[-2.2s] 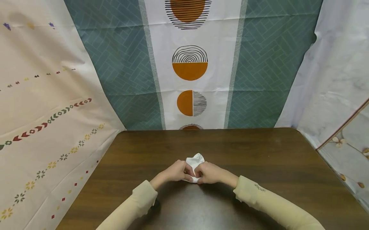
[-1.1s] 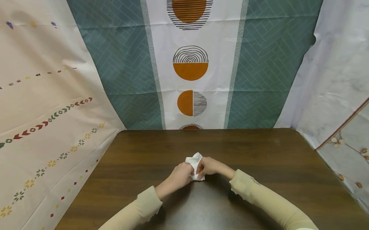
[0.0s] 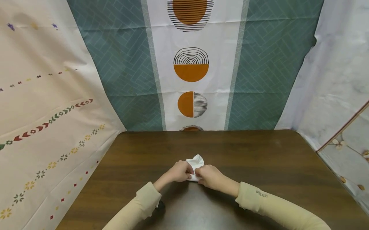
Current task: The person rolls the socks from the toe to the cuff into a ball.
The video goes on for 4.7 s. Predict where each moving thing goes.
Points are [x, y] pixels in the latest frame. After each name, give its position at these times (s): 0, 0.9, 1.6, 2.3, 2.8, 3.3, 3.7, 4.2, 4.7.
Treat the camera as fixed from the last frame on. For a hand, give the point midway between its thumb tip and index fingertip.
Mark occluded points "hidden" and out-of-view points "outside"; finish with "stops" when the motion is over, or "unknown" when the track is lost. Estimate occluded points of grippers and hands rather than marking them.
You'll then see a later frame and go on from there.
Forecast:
right hand: [198, 181] [198, 179] [199, 177] [198, 176] [196, 180] [196, 177] [196, 176] [197, 175] [197, 172]

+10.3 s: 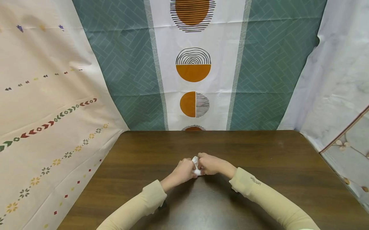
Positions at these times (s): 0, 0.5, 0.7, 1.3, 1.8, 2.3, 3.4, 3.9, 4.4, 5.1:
white pair of socks: [197, 167] [197, 169] [198, 170] [201, 173] [201, 171] [199, 169] [200, 171] [202, 171] [203, 169] [200, 168]

